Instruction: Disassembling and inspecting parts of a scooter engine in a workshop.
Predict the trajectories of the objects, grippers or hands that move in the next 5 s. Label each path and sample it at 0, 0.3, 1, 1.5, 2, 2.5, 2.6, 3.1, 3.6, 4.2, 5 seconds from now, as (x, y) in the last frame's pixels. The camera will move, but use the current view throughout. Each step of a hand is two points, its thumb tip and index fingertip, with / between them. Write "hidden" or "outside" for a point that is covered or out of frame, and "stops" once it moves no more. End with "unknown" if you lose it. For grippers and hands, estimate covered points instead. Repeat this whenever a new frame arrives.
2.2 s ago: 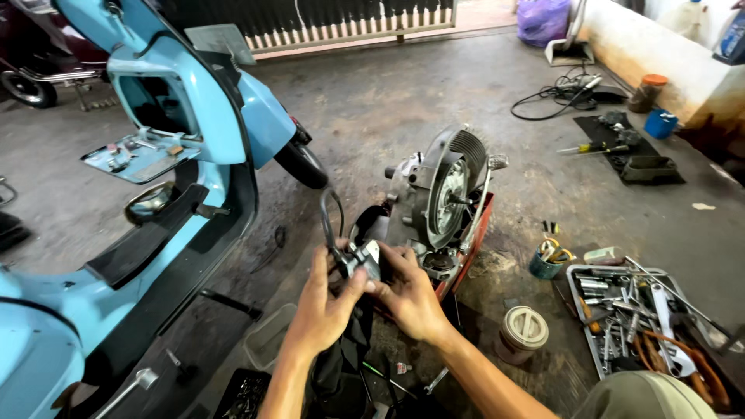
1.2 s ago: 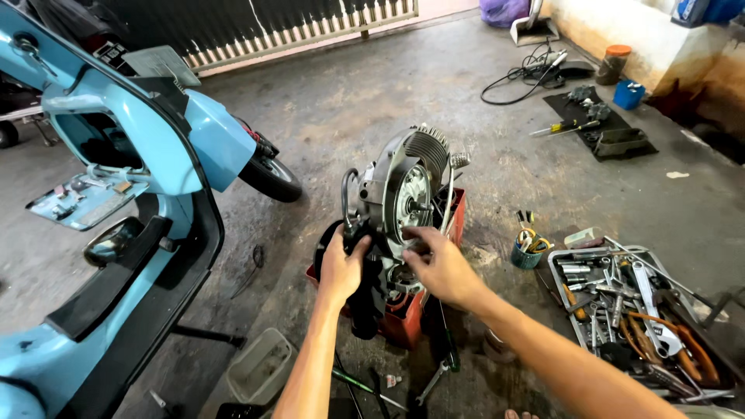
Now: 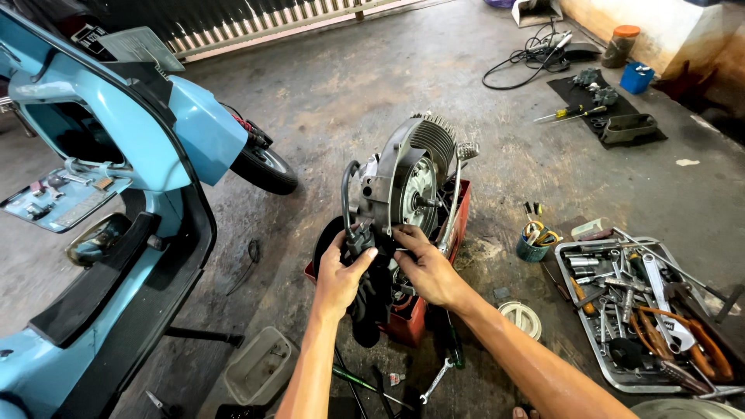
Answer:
ignition coil with black cable and metal bracket: (360, 239) (360, 237) (361, 240) (361, 239) (360, 239) (358, 241) (358, 242) (348, 252) (329, 283) (322, 280) outside
black cloth rag: (368, 312) (368, 312) (368, 312) (368, 312) (368, 312) (368, 312) (368, 312) (368, 312) (374, 364) (456, 330) outside
left hand: (376, 249)/(364, 229) (378, 247)/(365, 225) (378, 251)/(366, 225) (376, 251)/(364, 226) (374, 249)/(363, 225) (372, 250)/(359, 226) (375, 250)/(362, 226) (361, 259)/(337, 245) (337, 288)/(324, 279) (333, 285)/(318, 270) outside
right hand: (395, 255)/(386, 233) (393, 256)/(383, 233) (395, 258)/(385, 235) (395, 261)/(384, 236) (394, 262)/(385, 236) (422, 231)/(410, 214) (440, 219)/(424, 204) (509, 249)/(491, 236) (375, 355)/(376, 342) (458, 287)/(449, 290) (312, 402)/(314, 397)

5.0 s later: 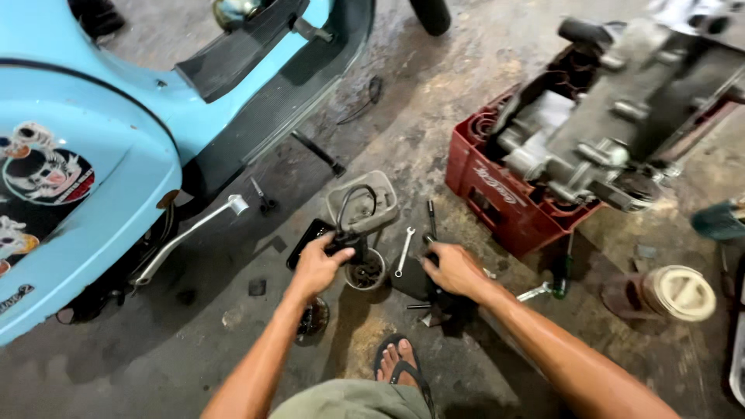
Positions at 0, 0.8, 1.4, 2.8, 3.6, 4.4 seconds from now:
ignition coil with black cable and metal bracket: (347, 242) (326, 186) (394, 220) hidden hidden (427, 258)
left hand: (348, 250)/(340, 239) (328, 199)/(330, 179) (390, 227)/(387, 215) (702, 323)/(718, 292) outside outside
right hand: (423, 260)/(423, 256) (438, 288)/(440, 276) (408, 220)/(410, 213) outside outside outside

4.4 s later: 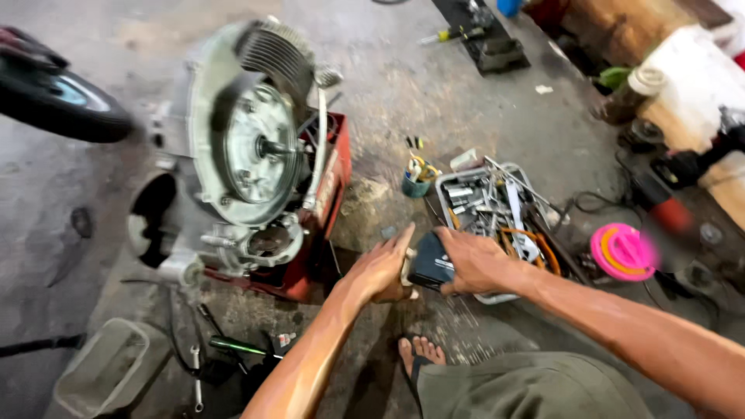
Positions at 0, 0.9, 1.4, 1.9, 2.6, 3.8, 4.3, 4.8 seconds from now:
dark tin box of small parts: (431, 265) (222, 304) (288, 310) (309, 292) (283, 353) (331, 351) (340, 339) (342, 345)
dark tin lid with white logo: (434, 261) (222, 298) (285, 301) (309, 287) (280, 351) (329, 351) (336, 280) (362, 291)
plastic tumbler with cream lid: (402, 279) (402, 279) (393, 269) (388, 280) (346, 331) hidden hidden hidden
left hand: (413, 298)/(412, 224) (235, 354)/(197, 253) (292, 345)/(263, 275) (317, 325)/(294, 268) (291, 384)/(256, 341) (356, 374)/(303, 327) (353, 372)/(312, 329) (353, 374)/(316, 330)
right hand: (443, 293)/(439, 231) (259, 346)/(217, 249) (401, 285)/(361, 238) (394, 292)/(376, 268) (347, 362)/(329, 314) (361, 370)/(315, 322) (351, 304)/(337, 260) (363, 297)/(357, 258)

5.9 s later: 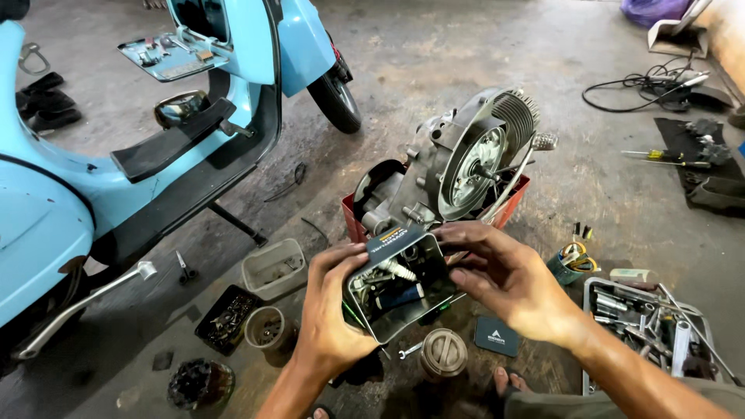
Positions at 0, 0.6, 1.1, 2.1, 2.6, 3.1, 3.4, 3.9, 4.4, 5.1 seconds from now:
dark tin box of small parts: (398, 283) (385, 278) (375, 282) (372, 276) (371, 277) (370, 278) (368, 277) (363, 281) (384, 283) (362, 267)
small metal bolt: hidden hidden hidden (400, 237) (424, 221) (421, 224) (422, 226) hidden hidden hidden
left hand: (407, 327)/(361, 255) (383, 305)/(357, 257) (402, 312)/(351, 261) (388, 306)/(326, 256) (391, 306)/(323, 261) (390, 308)/(321, 265) (387, 304)/(318, 265) (383, 305)/(316, 272) (367, 295)/(343, 261) (363, 299)/(341, 243)
right hand: (454, 277)/(440, 239) (411, 283)/(402, 264) (397, 267)/(406, 274) (410, 232)/(396, 224) (441, 225)/(432, 211) (435, 222)/(433, 225) (451, 225)/(418, 223) (407, 265)/(397, 229) (387, 243)/(371, 233) (433, 248)/(400, 242)

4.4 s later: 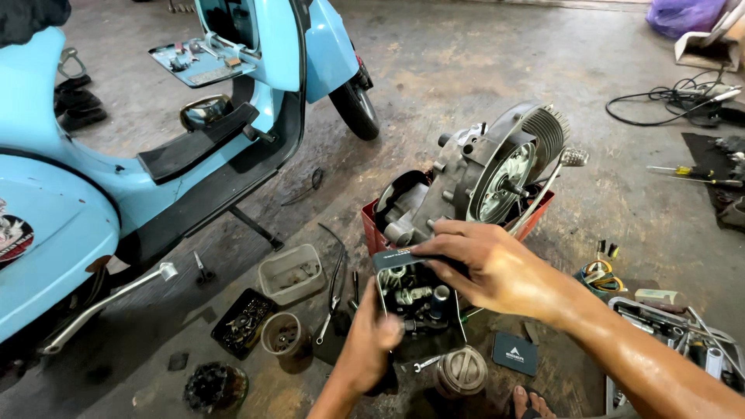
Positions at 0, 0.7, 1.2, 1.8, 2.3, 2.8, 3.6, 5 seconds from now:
dark tin box of small parts: (418, 303) (398, 286) (388, 284) (386, 285) (395, 283) (394, 296) (383, 289) (377, 294)
left hand: (400, 313)/(371, 275) (402, 320)/(375, 260) (403, 314)/(367, 266) (393, 322)/(368, 270) (365, 349)/(342, 293) (336, 290)/(377, 278) (328, 287)/(371, 276) (320, 296)/(359, 280)
right hand: (427, 264)/(410, 253) (473, 271)/(438, 263) (434, 313)/(392, 273) (475, 276)/(449, 269) (442, 288)/(443, 304) (429, 270)/(437, 268) (433, 328)/(408, 268) (409, 367)/(378, 286)

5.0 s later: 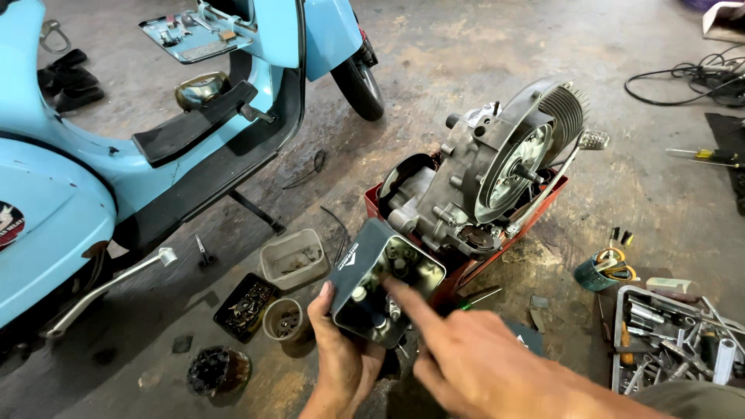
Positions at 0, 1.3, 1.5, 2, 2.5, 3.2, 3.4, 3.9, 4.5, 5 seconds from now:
dark tin box of small parts: (384, 283) (386, 281) (388, 288) (393, 266) (395, 284) (393, 288) stops
left hand: (323, 285)/(365, 268) (317, 277)/(369, 262) (321, 270)/(381, 254) (354, 279)/(348, 232) (333, 286)/(362, 257) (362, 332)/(356, 247) (365, 331)/(360, 244) (357, 332)/(351, 245) (359, 326)/(353, 244) (363, 325)/(352, 244)
right hand: (417, 361)/(385, 276) (461, 271)/(428, 247) (428, 281)/(409, 229) (416, 288)/(422, 307) (395, 331)/(415, 339) (436, 356)/(437, 356) (412, 341)/(373, 289) (424, 349)/(369, 303) (441, 366)/(381, 308) (449, 348)/(391, 298)

